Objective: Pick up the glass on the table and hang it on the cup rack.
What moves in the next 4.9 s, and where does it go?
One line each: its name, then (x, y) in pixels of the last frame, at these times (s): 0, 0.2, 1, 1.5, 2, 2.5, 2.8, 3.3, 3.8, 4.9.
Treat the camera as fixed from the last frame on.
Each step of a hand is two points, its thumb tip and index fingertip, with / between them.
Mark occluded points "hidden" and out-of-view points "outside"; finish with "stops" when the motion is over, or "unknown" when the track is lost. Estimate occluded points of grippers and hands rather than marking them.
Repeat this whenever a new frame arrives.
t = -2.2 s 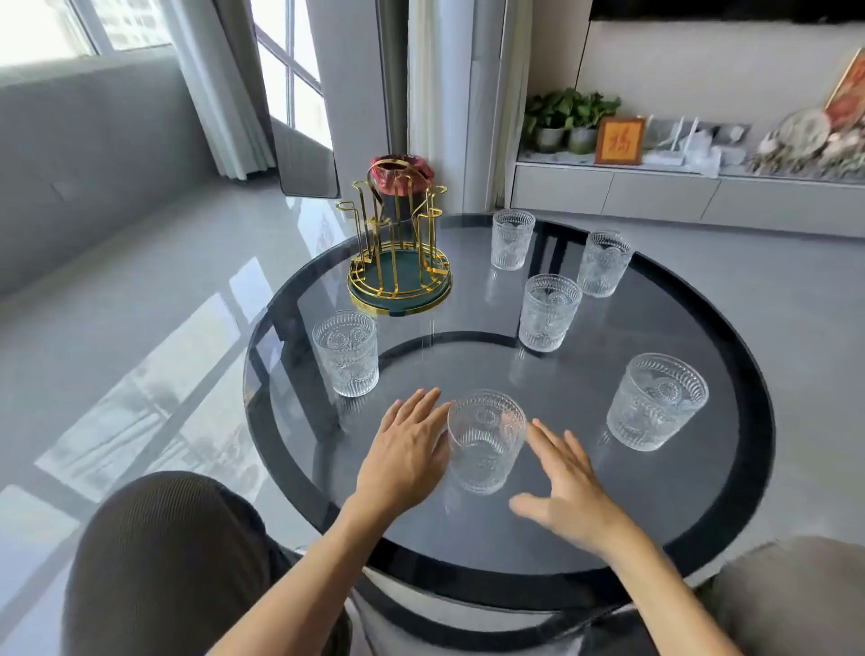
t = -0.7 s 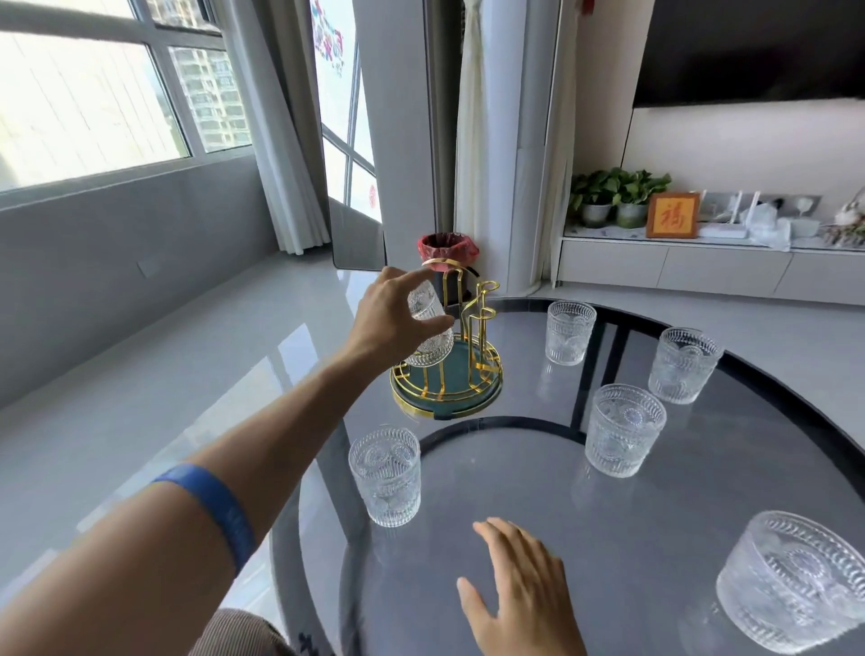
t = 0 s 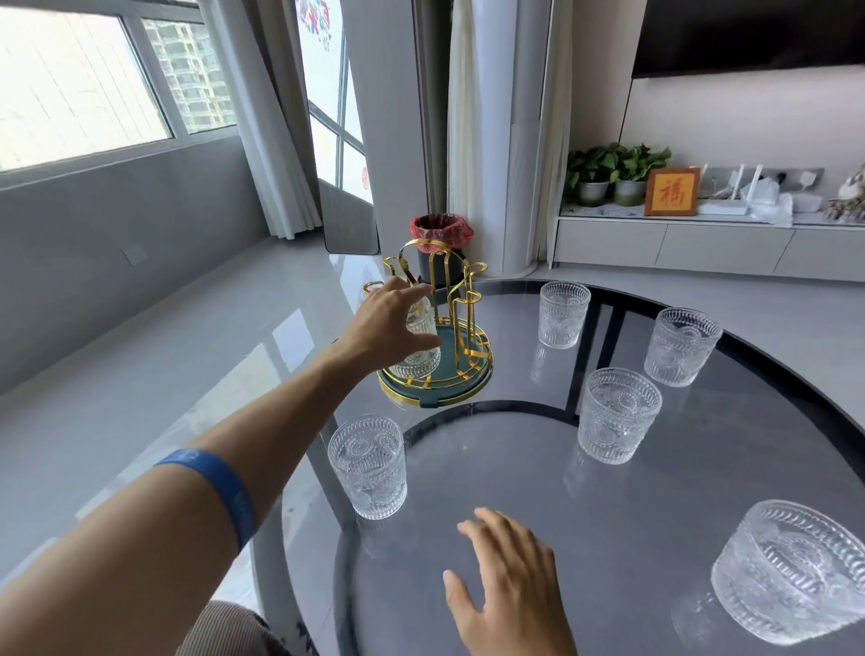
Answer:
clear ribbed glass: (369, 467) (369, 467) (468, 439) (529, 283) (470, 327) stops
clear ribbed glass: (618, 415) (618, 415) (618, 415) (618, 415) (618, 415) (618, 415) (618, 415) (626, 416) (596, 340) (488, 230)
left hand: (441, 340)/(428, 283) (425, 348)/(397, 297) (484, 498)/(451, 394) (430, 262)/(442, 227) (407, 281)/(443, 235) (435, 277)/(446, 234) (521, 345)/(523, 292) (663, 426)/(596, 368) (629, 385)/(568, 303) (418, 249)/(437, 236)
right hand: (449, 590)/(461, 540) (452, 578)/(463, 542) (490, 429)/(445, 440) (512, 272)/(551, 246) (454, 334)/(463, 289) (469, 347)/(472, 288) (580, 407)/(572, 371) (716, 460)/(726, 425) (636, 345)/(621, 363) (476, 242)/(480, 200)

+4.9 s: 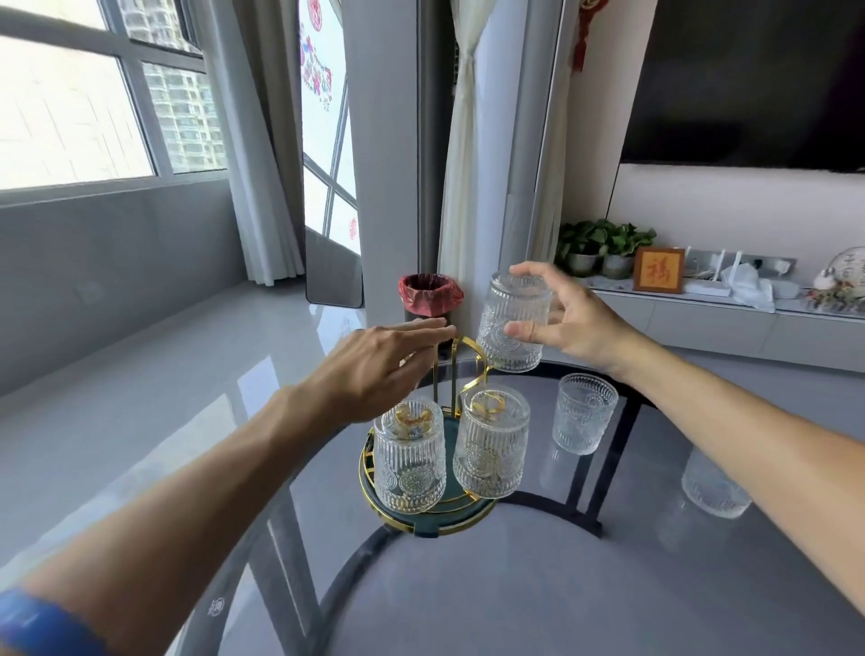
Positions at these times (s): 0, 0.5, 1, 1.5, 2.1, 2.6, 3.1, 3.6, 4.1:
clear ribbed glass: (514, 322) (501, 373) stops
clear ribbed glass: outside outside outside outside outside (495, 615) (308, 357) (352, 386) (359, 411)
left hand: (433, 346)/(454, 327) (438, 342)/(457, 327) (489, 421)/(465, 359) outside/(671, 609) outside (453, 588)/(461, 536) (325, 353)/(284, 315) (375, 393)/(344, 345) (374, 426)/(356, 377)
right hand: (502, 336)/(505, 286) (489, 401)/(482, 354) (563, 477)/(587, 400) outside outside (508, 561)/(513, 525) (456, 364)/(453, 319) (446, 366)/(424, 343) (447, 377)/(426, 344)

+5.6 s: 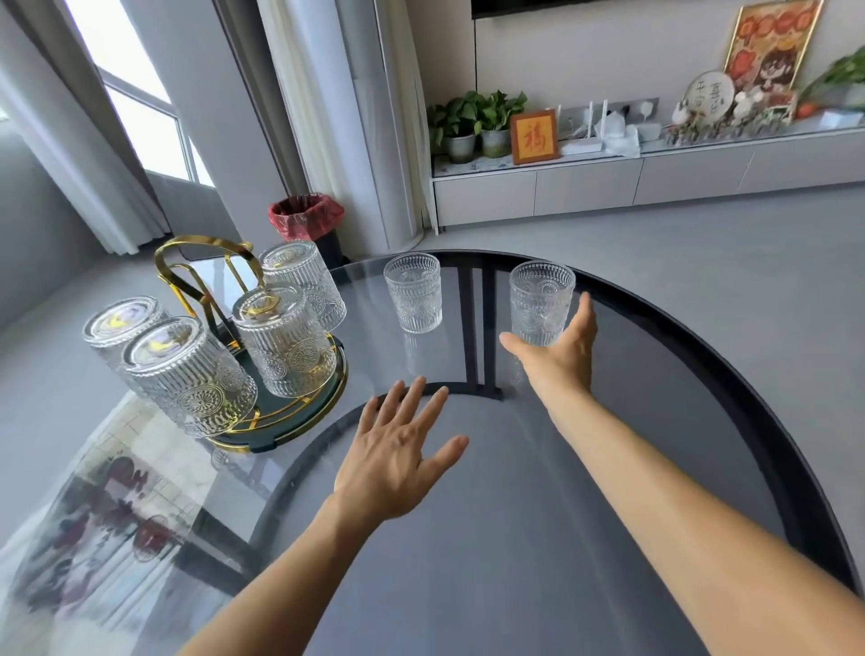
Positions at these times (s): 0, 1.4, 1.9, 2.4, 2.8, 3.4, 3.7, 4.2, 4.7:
clear ribbed glass: (541, 303) outside (72, 230) (168, 274) (179, 288) stops
left hand: (459, 437)/(442, 382) outside (70, 215)/(14, 171) (183, 277)/(157, 230) (192, 294)/(161, 239) (343, 460)/(335, 372) (411, 481)/(391, 422) (422, 441)/(402, 384) (421, 440)/(401, 385)
right hand: (504, 333)/(582, 293) (145, 262)/(169, 210) (173, 271)/(168, 221) (188, 277)/(167, 226) (198, 287)/(170, 226) (415, 417)/(424, 350) (470, 423)/(478, 355) (406, 341)/(468, 288) (389, 318)/(448, 278)

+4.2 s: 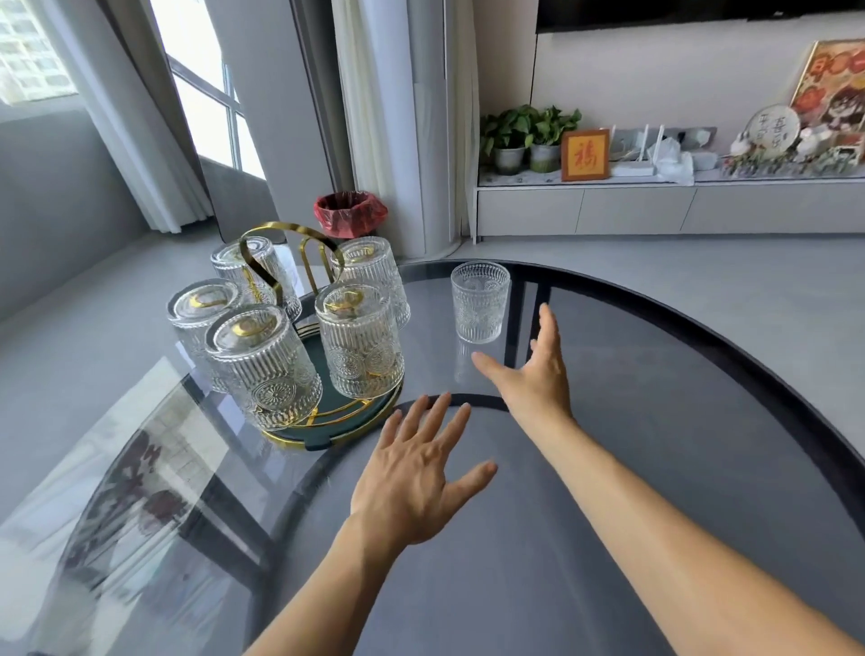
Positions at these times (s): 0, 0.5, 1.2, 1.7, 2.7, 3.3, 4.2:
clear ribbed glass: (480, 302) (471, 303) (465, 321) (451, 437) (121, 135) (282, 223) (283, 261)
left hand: (491, 461)/(465, 396) (489, 460)/(464, 397) (489, 458)/(463, 398) (472, 474)/(426, 397) (175, 125)/(108, 108) (312, 217)/(301, 182) (312, 198)/(307, 182)
right hand: (474, 352)/(542, 303) (453, 325)/(515, 290) (444, 337)/(493, 288) (429, 453)/(450, 384) (261, 284)/(288, 216) (303, 266)/(288, 232) (300, 261)/(284, 224)

